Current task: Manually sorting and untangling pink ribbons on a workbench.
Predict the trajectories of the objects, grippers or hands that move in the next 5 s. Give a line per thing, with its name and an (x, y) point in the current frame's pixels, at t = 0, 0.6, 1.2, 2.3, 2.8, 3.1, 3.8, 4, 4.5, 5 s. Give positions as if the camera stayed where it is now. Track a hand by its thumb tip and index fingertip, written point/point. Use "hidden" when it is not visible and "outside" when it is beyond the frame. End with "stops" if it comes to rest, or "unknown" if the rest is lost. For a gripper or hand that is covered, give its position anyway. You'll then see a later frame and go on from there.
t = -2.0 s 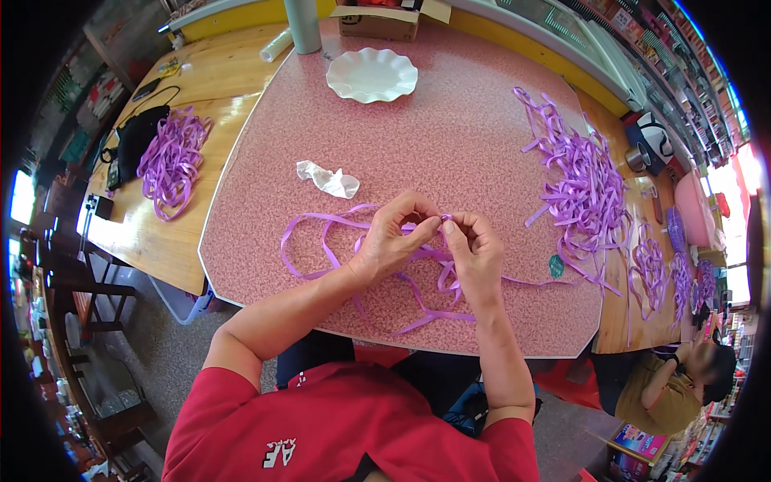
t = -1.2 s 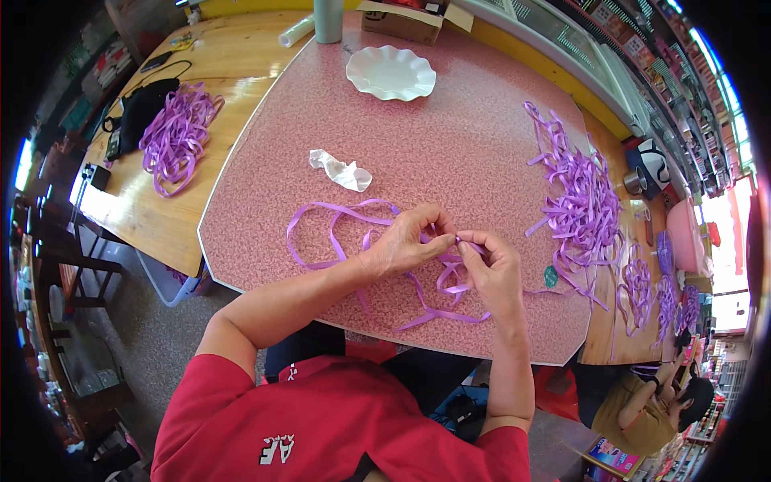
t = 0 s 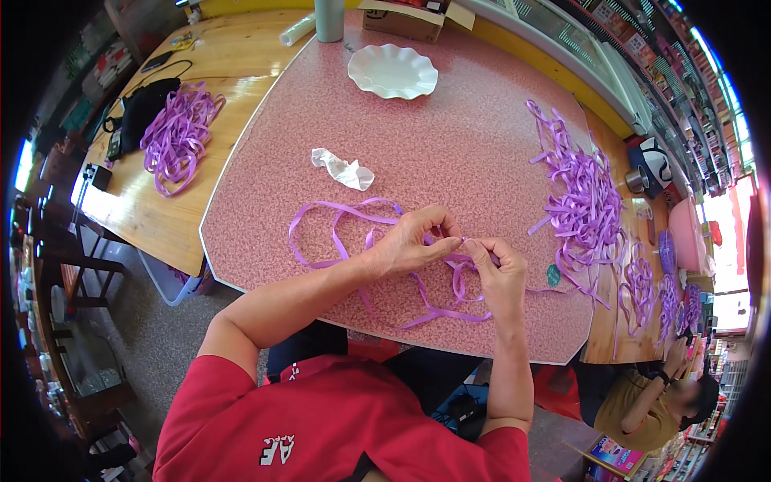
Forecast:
purple satin ribbon: (460, 284) (459, 288) (484, 268) (479, 324) (487, 266) (441, 248) (421, 237) (424, 240) (445, 248) (463, 252)
left hand: (457, 242)/(453, 238) (463, 261)/(467, 240) (379, 283)/(371, 276) (478, 294)/(501, 280) (405, 282)/(403, 272) (304, 198)/(305, 201) (284, 156)/(282, 133) (440, 302)/(453, 288) (551, 302)/(564, 308) (522, 260)/(543, 252)
right hand: (468, 242)/(467, 243) (467, 246)/(467, 254) (424, 281)/(428, 280) (494, 287)/(494, 270) (444, 303)/(447, 294) (509, 281)/(510, 278) (557, 295)/(555, 290) (558, 299)/(555, 291) (537, 324)/(550, 314) (567, 338)/(579, 328)

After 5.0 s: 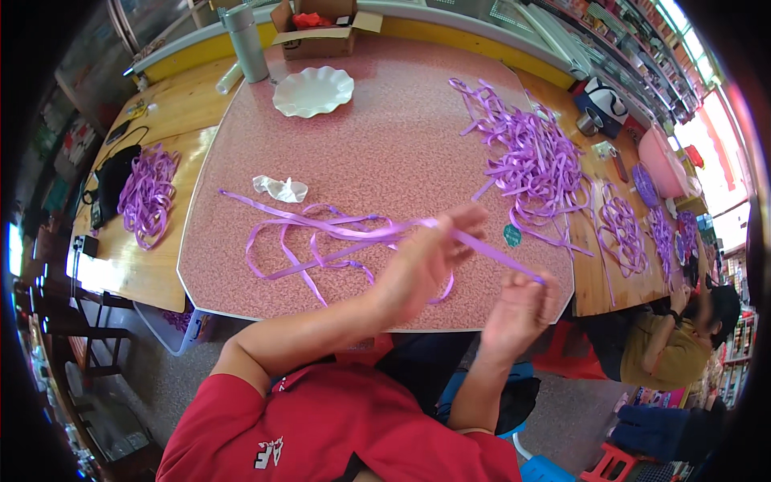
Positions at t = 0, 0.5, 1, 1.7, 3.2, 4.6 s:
purple satin ribbon: (388, 230) (409, 196) (403, 227) (378, 227) (371, 200) (374, 195)
left hand: (443, 220)/(474, 209) (271, 150)/(294, 140) (392, 210)/(405, 205) (390, 214)/(395, 213) (386, 221)/(386, 225) (384, 233)/(381, 236)
right hand: (528, 289)/(538, 275) (602, 273)/(600, 260) (445, 219)/(436, 204) (406, 206)/(400, 199) (396, 222)/(392, 213) (388, 239)/(390, 229)

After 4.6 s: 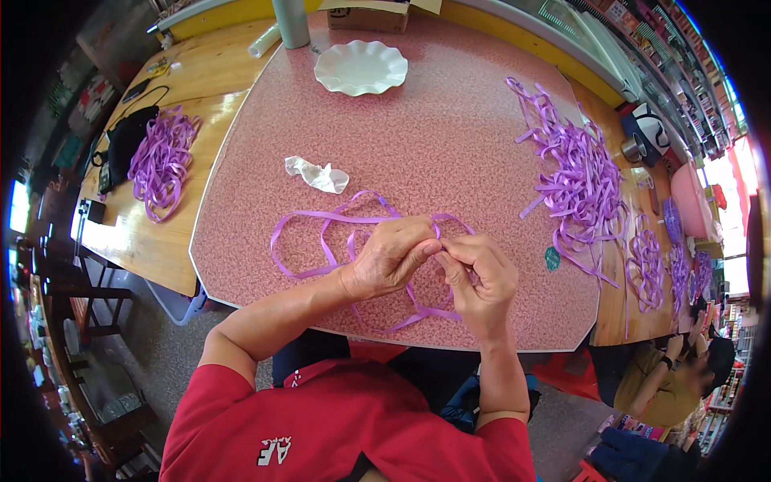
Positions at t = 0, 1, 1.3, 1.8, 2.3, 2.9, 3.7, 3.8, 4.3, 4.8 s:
purple satin ribbon: (451, 219) (482, 237) (475, 226) (501, 249) (501, 249) hidden hidden hidden hidden hidden
purple satin ribbon: hidden (582, 250) (586, 266) (566, 244) (532, 217) (519, 209) (504, 192) stops
left hand: (439, 250)/(431, 248) (427, 217)/(416, 242) (368, 148)/(394, 186) (427, 215)/(435, 236) (446, 231)/(447, 239) (459, 228)/(451, 240) (450, 226)/(448, 223) (447, 227)/(445, 219) (453, 219)/(448, 236) (447, 224)/(443, 240)
right hand: (441, 256)/(446, 246) (581, 253)/(582, 246) (583, 270)/(591, 255) (564, 243)/(558, 239) (564, 218)/(553, 205) (463, 222)/(456, 213) (457, 230)/(454, 228) (457, 232)/(454, 229) (462, 240)/(462, 234) (456, 249)/(460, 234)

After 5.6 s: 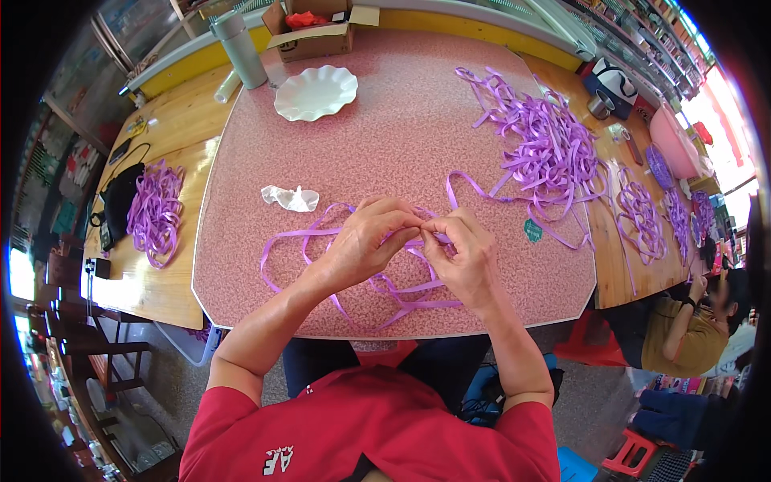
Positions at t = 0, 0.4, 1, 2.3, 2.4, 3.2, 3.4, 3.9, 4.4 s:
purple satin ribbon: (461, 175) (463, 179) (460, 190) (454, 185) (454, 185) (453, 195) (452, 189) (474, 220) (480, 212)
right hand: (429, 233)/(430, 226) (434, 236)/(432, 225) (430, 225)/(425, 237) (422, 231)/(423, 223) (423, 231)/(424, 224) (428, 223)/(424, 226) (425, 224)/(422, 227) (434, 214)/(427, 229) (428, 228)/(423, 229)

